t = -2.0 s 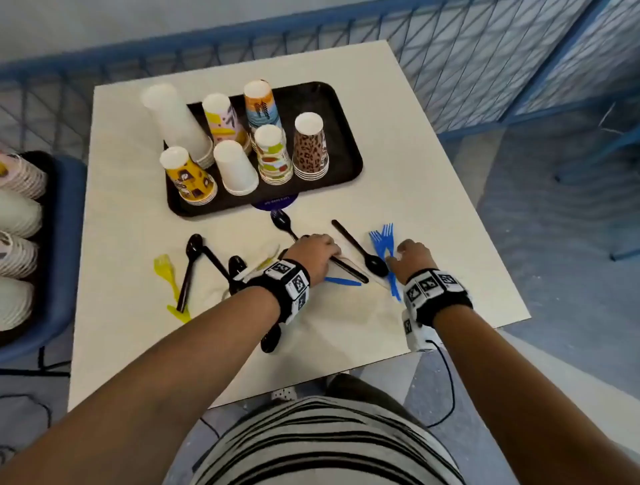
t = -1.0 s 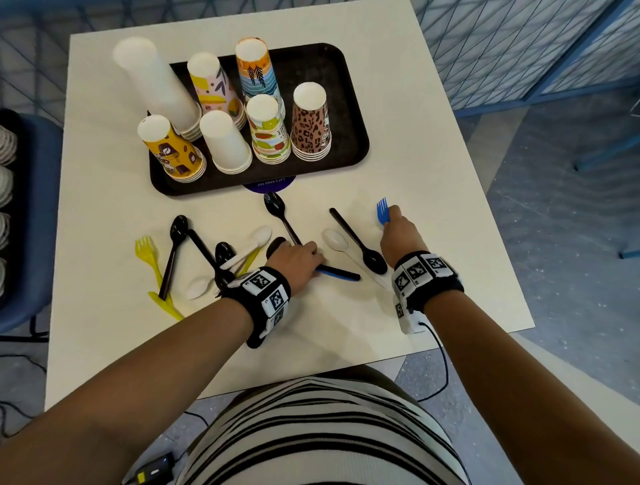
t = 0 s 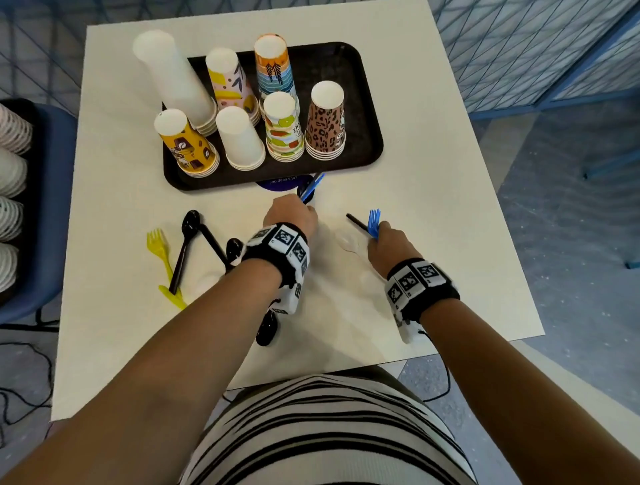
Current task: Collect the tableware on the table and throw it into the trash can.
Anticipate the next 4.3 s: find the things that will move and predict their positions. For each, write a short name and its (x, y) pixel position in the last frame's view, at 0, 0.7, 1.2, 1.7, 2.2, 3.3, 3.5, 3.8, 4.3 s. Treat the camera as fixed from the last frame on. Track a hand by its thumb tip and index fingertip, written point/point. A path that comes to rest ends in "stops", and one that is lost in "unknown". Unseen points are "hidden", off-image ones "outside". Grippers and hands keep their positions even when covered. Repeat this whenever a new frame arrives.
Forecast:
bunch of black, blue and yellow plastic cutlery with a blue knife: (306, 193) (224, 260) (252, 240) (249, 221) (186, 198) (206, 237) (208, 233) (182, 226) (133, 255)
bunch of blue plastic forks and black spoons: (373, 226) (313, 252) (278, 285) (278, 284) (281, 282) (254, 267) (258, 272) (272, 270) (238, 255)
left hand: (303, 207)/(294, 209) (232, 271)/(220, 269) (254, 254)/(246, 244) (247, 229)/(238, 228) (192, 204)/(198, 198) (197, 257)/(195, 256) (206, 250)/(198, 252) (190, 241)/(185, 247) (159, 265)/(146, 275)
right hand: (374, 240)/(378, 234) (327, 264)/(322, 251) (284, 298)/(272, 273) (295, 290)/(293, 274) (305, 275)/(301, 267) (272, 255)/(263, 246) (274, 259)/(274, 253) (289, 258)/(289, 252) (249, 265)/(259, 265)

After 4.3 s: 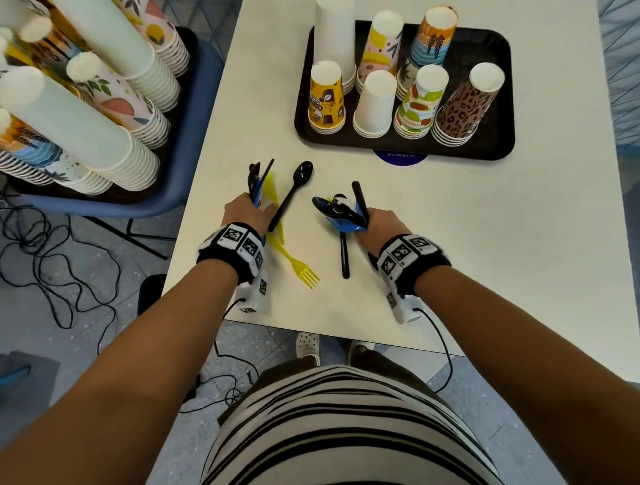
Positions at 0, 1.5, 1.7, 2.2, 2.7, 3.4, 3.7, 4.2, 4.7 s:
bunch of black, blue and yellow plastic cutlery with a blue knife: (256, 188) (272, 193) (283, 195) (275, 203) (167, 235) outside (46, 320) (129, 305) (160, 300)
bunch of blue plastic forks and black spoons: (346, 214) (299, 246) (325, 241) (331, 238) (217, 242) (53, 297) (111, 298) (159, 301) (170, 292)
left hand: (274, 203)/(257, 209) (280, 216)/(263, 213) (283, 221)/(269, 215) (269, 231)/(265, 232) (173, 259)/(176, 263) (13, 324)/(22, 326) (62, 315)/(76, 316) (137, 308)/(134, 308) (173, 311)/(168, 311)
right hand: (355, 226)/(361, 229) (320, 258)/(321, 250) (343, 254)/(345, 248) (353, 244)/(354, 244) (227, 254)/(234, 244) (60, 311)/(76, 303) (114, 310)/(129, 304) (162, 309)/(171, 303) (175, 304)/(180, 293)

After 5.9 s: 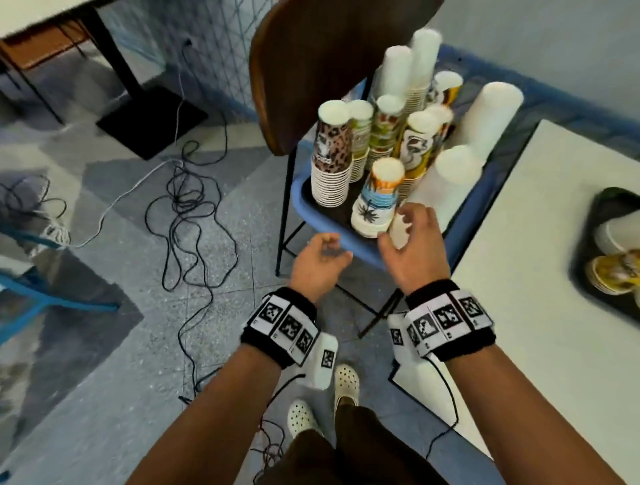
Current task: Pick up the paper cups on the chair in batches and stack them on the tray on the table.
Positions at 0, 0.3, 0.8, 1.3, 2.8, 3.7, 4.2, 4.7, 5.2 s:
stack of beach-print paper cups: (377, 198) (370, 199) (354, 205) (356, 196) outside outside outside stops
tall stack of white paper cups: (440, 193) (435, 199) (424, 204) (413, 199) outside outside outside outside outside
left hand: (349, 252)/(341, 239) (388, 224)/(361, 196) (392, 220)/(359, 187) (397, 211)/(371, 183) outside outside outside unknown
right hand: (379, 235)/(396, 213) (425, 228)/(469, 203) (409, 232)/(440, 202) (397, 230)/(430, 195) outside outside outside unknown

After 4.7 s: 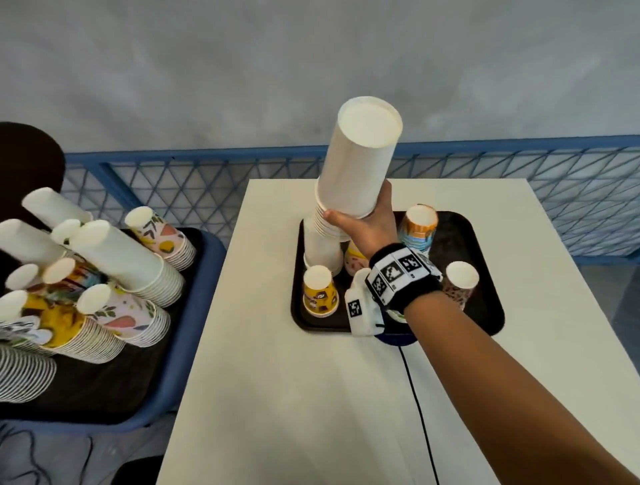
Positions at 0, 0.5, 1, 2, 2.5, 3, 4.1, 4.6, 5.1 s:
tall stack of white paper cups: (442, 217) (371, 219) (317, 220) stops
stack of yellow printed paper cups: (62, 328) (62, 328) (62, 328) (64, 320) (95, 304) (232, 272) (312, 273) stops
stack of pink patterned paper cups: (124, 315) (124, 315) (124, 315) (121, 315) (155, 298) (318, 291) hidden hidden (361, 237)

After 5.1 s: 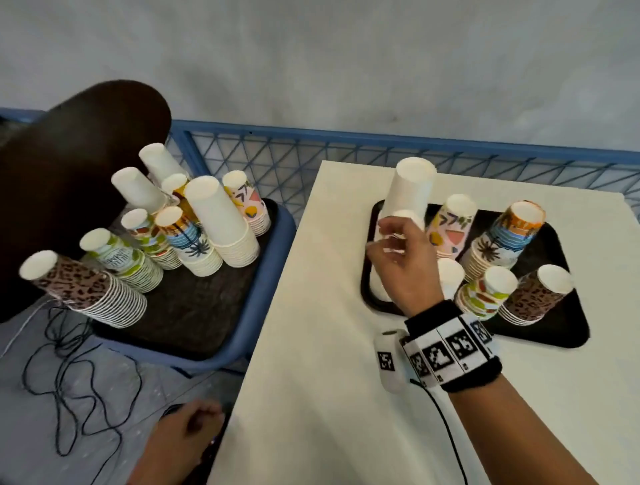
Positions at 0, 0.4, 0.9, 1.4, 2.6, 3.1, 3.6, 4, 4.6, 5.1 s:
tall stack of white paper cups: (222, 220) (222, 219) (230, 219) (225, 214) (310, 158) (415, 87) (425, 162) (426, 147) stops
stack of pink patterned paper cups: (247, 201) (247, 201) (249, 193) (251, 193) (425, 149) (512, 148) (456, 208) (467, 203) stops

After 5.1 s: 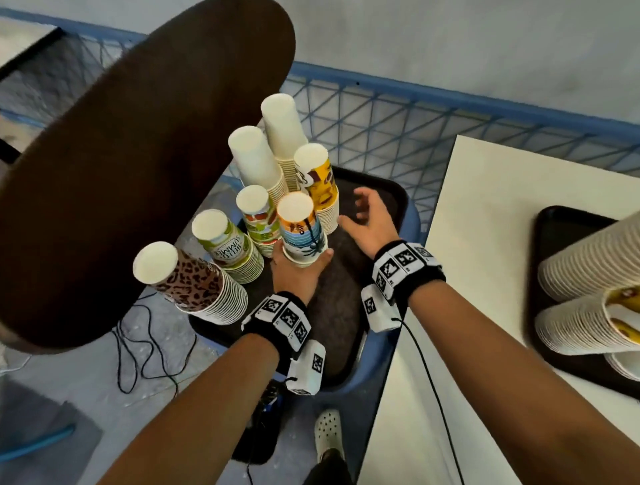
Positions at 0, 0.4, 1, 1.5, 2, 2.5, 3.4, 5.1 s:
stack of beach-print paper cups: (301, 229) (306, 234) (302, 227) (422, 238) (617, 338) (537, 249) outside outside
stack of yellow printed paper cups: (317, 185) (318, 182) (343, 185) (588, 222) outside outside outside outside
left hand: (335, 247)/(290, 238) (327, 251)/(286, 238) (321, 248)/(304, 228) (502, 317)/(448, 250) outside (614, 325)/(625, 295) outside unknown
right hand: (337, 220)/(353, 192) (318, 227)/(335, 165) (327, 227)/(350, 183) (490, 275)/(582, 217) outside outside outside unknown

